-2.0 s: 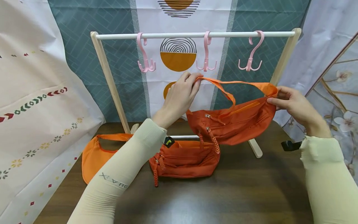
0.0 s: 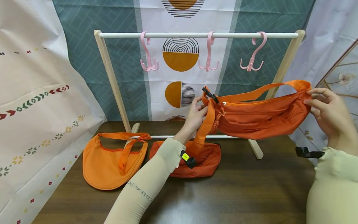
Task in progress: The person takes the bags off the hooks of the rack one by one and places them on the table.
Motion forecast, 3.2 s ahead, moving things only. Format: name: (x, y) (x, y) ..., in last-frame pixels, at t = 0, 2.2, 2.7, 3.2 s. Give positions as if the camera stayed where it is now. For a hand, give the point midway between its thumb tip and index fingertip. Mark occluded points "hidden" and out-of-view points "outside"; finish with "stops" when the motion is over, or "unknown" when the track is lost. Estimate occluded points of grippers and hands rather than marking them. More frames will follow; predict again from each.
dark orange waist bag: (260, 118) (264, 152) stops
left hand: (206, 101) (230, 136) (230, 128) unknown

